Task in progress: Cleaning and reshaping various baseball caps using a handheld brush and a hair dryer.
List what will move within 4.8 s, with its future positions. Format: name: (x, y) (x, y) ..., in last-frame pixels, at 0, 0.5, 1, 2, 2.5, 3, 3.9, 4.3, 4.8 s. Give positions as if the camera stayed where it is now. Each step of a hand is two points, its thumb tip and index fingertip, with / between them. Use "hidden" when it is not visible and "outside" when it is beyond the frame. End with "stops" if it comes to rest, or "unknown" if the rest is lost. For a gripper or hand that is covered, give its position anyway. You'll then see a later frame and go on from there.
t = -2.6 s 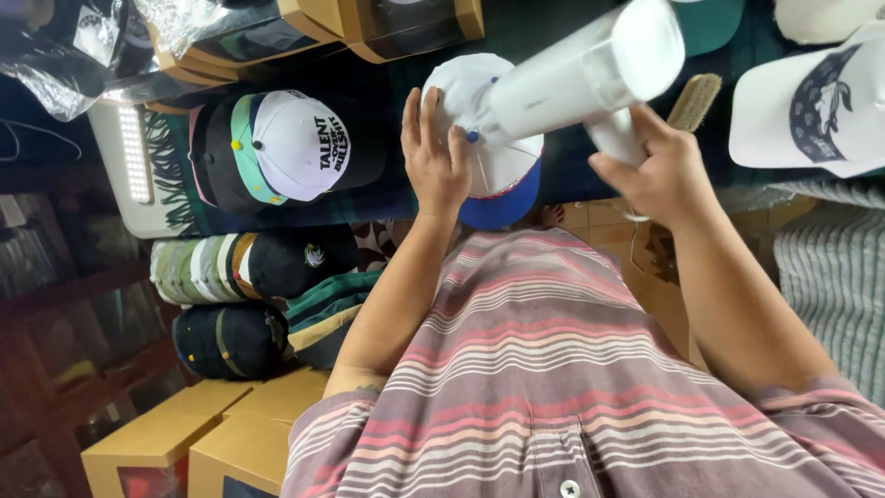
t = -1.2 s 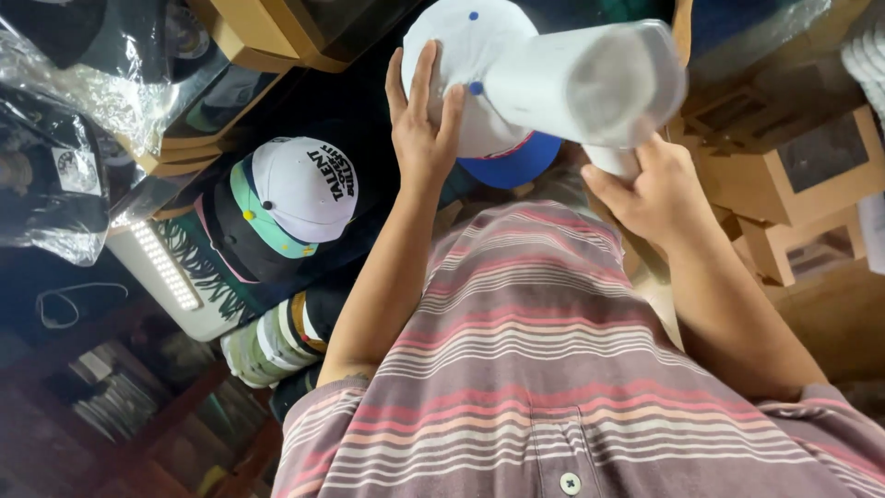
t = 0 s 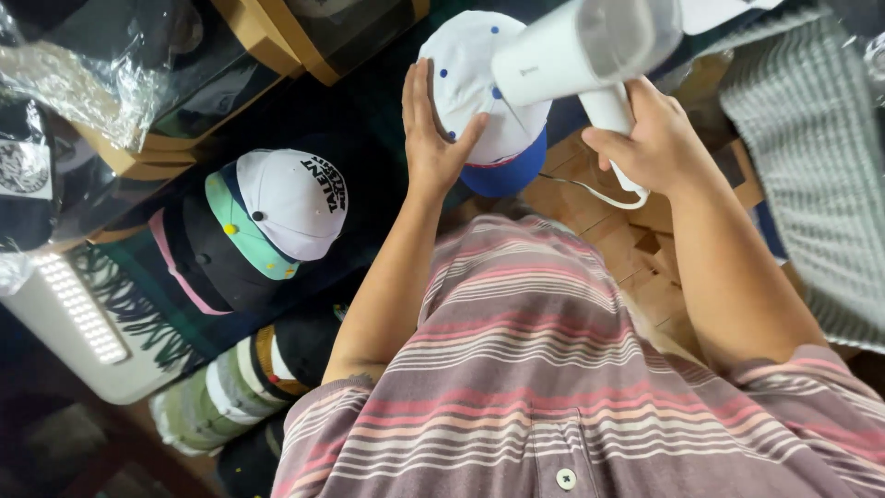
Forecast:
white handheld steamer (hair dryer style): (584, 55) (460, 48) (347, 109) (419, 221) (494, 225) (504, 219) (606, 98) (573, 177) (553, 93)
left hand: (485, 118)/(423, 61) (458, 159)/(410, 120) (463, 168)/(419, 131) (472, 183)/(472, 179) (479, 180)/(480, 176) (474, 183)/(479, 179) (473, 182)/(465, 173) (468, 183)/(462, 175) (614, 173)/(533, 142)
right hand: (591, 133)/(607, 109) (523, 86)/(511, 14) (393, 108)/(374, 71) (465, 237)/(438, 226) (560, 249)/(523, 242) (572, 224)/(533, 232) (685, 31)/(643, 36) (656, 122)/(619, 118) (625, 158)/(591, 98)

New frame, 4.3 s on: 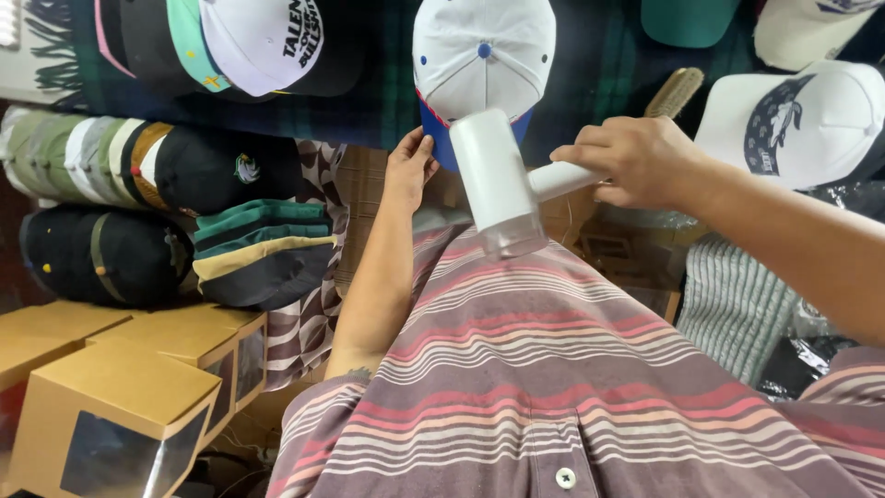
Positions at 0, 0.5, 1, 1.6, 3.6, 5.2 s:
white handheld steamer (hair dryer style): (498, 183) (512, 76) (401, 47) outside outside (347, 28)
left hand: (428, 138)/(430, 129) (521, 194)/(478, 117) (432, 128)/(420, 120) outside outside (347, 80)/(350, 76)
right hand: (592, 189)/(564, 159) (531, 181)/(542, 110) (523, 86)/(532, 26) (471, 88)/(566, 11) (494, 111)/(560, 64) outside

